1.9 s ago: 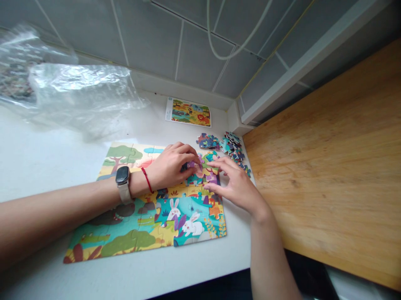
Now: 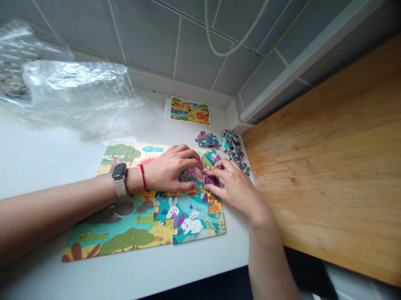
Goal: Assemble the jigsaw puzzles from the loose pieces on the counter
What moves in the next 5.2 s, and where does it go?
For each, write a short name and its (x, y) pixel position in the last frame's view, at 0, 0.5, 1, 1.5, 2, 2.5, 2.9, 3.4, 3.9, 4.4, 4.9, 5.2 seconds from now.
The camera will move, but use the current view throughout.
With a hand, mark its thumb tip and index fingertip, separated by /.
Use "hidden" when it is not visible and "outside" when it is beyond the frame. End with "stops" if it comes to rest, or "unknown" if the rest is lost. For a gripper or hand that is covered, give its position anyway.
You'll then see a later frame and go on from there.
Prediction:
pink and purple puzzle piece: (210, 179) (210, 180) (210, 180) (210, 181) (213, 184) (214, 184) (215, 184) (215, 183) (215, 183) (215, 181) (215, 186) (216, 186)
left hand: (197, 185)/(202, 172) (194, 190)/(204, 171) (196, 189)/(204, 177) (197, 189)/(204, 179) (197, 196)/(205, 183) (196, 201)/(205, 187) stops
right hand: (206, 185)/(203, 175) (206, 184)/(203, 174) (205, 185)/(203, 177) (204, 189)/(202, 178) (206, 193)/(206, 180) (204, 195)/(208, 181) (204, 191)/(208, 180) (202, 190)/(208, 178) (203, 190)/(208, 181) (204, 185)/(207, 182) (212, 196)/(213, 180) (212, 194)/(213, 183)

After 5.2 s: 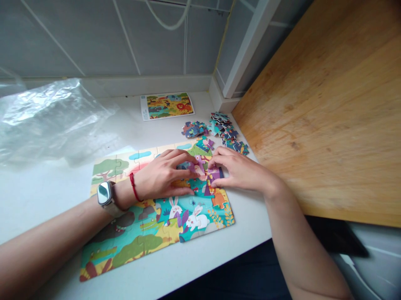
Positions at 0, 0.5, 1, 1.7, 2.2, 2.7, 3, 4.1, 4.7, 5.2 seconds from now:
left hand: (195, 193)/(203, 178) (195, 192)/(200, 177) (195, 192)/(200, 177) (194, 187)/(199, 178) (187, 170)/(195, 166) (177, 159)/(190, 155) (171, 145)/(182, 147) (184, 157)/(185, 158) (193, 146)/(204, 140) (213, 147)/(219, 139)
right hand: (212, 183)/(210, 172) (211, 183)/(210, 173) (209, 183)/(206, 174) (228, 189)/(223, 179) (222, 223)/(223, 207) (221, 223)/(224, 208) (221, 223)/(224, 207) (241, 224)/(234, 202) (241, 202)/(238, 207) (236, 204)/(235, 211)

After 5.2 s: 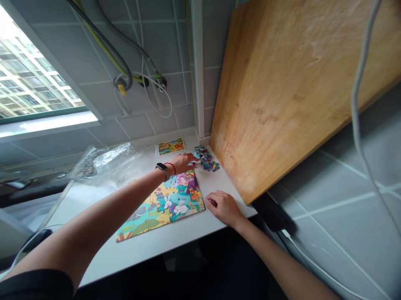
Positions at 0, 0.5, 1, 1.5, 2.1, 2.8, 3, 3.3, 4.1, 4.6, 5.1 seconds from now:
teal and purple puzzle piece: (191, 166) (191, 166) (191, 166) (191, 166) (192, 165) (195, 164) (193, 166) (196, 164) (201, 164) (199, 163) (198, 161)
dark blue puzzle piece with orange stripes: hidden (214, 167) (183, 156) (166, 171) (167, 172) (174, 166) (174, 166) (177, 167) (168, 169) stops
left hand: (194, 167)/(199, 161) (211, 169)/(219, 165) (186, 161)/(185, 151) (172, 176)/(168, 169) (167, 176)/(168, 170) (171, 162)/(172, 164) (171, 163)/(173, 164) (173, 166)/(175, 165) (164, 167)/(167, 167) (168, 172)/(170, 168) (169, 173)/(171, 170)
right hand: (206, 200)/(206, 205) (206, 201)/(206, 206) (207, 200)/(206, 206) (190, 182)/(185, 179) (186, 161)/(184, 161) (189, 161)/(185, 161) (184, 164)/(180, 164) (188, 163)/(185, 161) (195, 166)/(195, 160) (194, 165)/(193, 159) (188, 162)/(187, 158)

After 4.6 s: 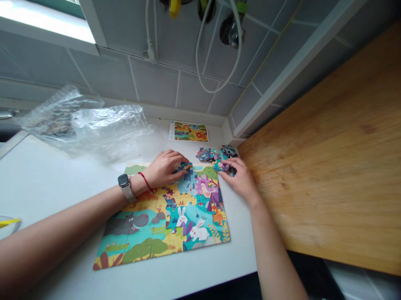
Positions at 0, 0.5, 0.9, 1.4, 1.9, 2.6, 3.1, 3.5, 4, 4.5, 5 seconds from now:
teal and purple puzzle piece: (221, 167) (222, 165) (204, 157) hidden hidden hidden hidden hidden hidden hidden hidden
dark blue puzzle piece with orange stripes: (185, 167) (185, 168) (182, 167) (181, 168) (181, 168) (181, 169) (180, 170) (178, 171) (184, 169) (185, 172) (181, 176)
teal and blue puzzle piece: hidden hidden hidden (238, 177) (242, 184) (240, 196) stops
teal multicolored puzzle piece: hidden hidden hidden hidden hidden (238, 171) (218, 178) (203, 171) (215, 161) (222, 164) (222, 167)
left hand: (187, 170)/(188, 164) (188, 172)/(188, 166) (187, 173)/(188, 165) (188, 174)/(188, 166) (188, 173)/(188, 166) (187, 173)/(188, 167) (183, 158)/(186, 160) (183, 156)/(187, 158) (189, 171)/(191, 168) (181, 166)/(187, 170) (178, 168)/(182, 174)
right hand: (221, 171)/(220, 162) (215, 164)/(213, 158) (200, 159)/(198, 153) (236, 163)/(237, 155) (244, 191)/(238, 177) (236, 180)/(237, 168) (208, 185)/(215, 172) (195, 167)/(200, 167) (213, 157)/(211, 155) (223, 154)/(221, 153) (234, 157)/(238, 149)

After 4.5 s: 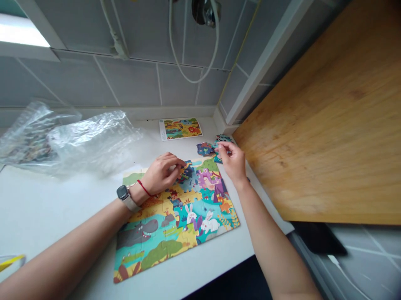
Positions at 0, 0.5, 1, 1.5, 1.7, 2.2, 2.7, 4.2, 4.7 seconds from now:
dark blue puzzle piece with orange stripes: (184, 171) (181, 175) (178, 178) (177, 179) (177, 180) (177, 182) (176, 183) stops
dark purple puzzle piece: hidden hidden hidden (230, 149) (231, 147) (229, 147) (233, 145) (187, 160) (186, 159)
left hand: (179, 166)/(186, 168) (177, 168)/(182, 173) (178, 167)/(183, 172) (177, 167)/(183, 171) (177, 167)/(183, 171) (177, 167)/(183, 171) (177, 167)/(183, 171) (183, 164)/(186, 155) (182, 162)/(183, 162)
right hand: (220, 145)/(217, 144) (230, 145)/(233, 136) (224, 149)/(229, 139) (226, 147)/(223, 144) (231, 147)/(226, 142) (223, 147)/(226, 146) (231, 148)/(229, 143) (195, 169)/(191, 156) (226, 147)/(230, 141)

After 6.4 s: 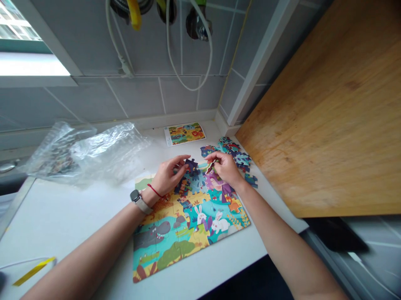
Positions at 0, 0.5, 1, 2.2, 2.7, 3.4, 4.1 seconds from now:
dark purple puzzle piece: (191, 165) (190, 165) (186, 159) (188, 162) (187, 161) (187, 160) (172, 167)
red and navy puzzle piece: (211, 166) (201, 166) (194, 169) (192, 171) (191, 171) (191, 169) (173, 181)
left hand: (187, 165)/(191, 158) (190, 166)/(188, 164) (188, 160)/(180, 160) (192, 169)/(186, 158) (191, 168)/(188, 158) (191, 165)/(186, 161) (172, 177)/(173, 159)
right hand: (212, 164)/(204, 160) (202, 162)/(205, 158) (196, 170)/(196, 163) (193, 175)/(196, 167) (193, 173)/(197, 167) (193, 173)/(194, 161) (203, 160)/(203, 160)

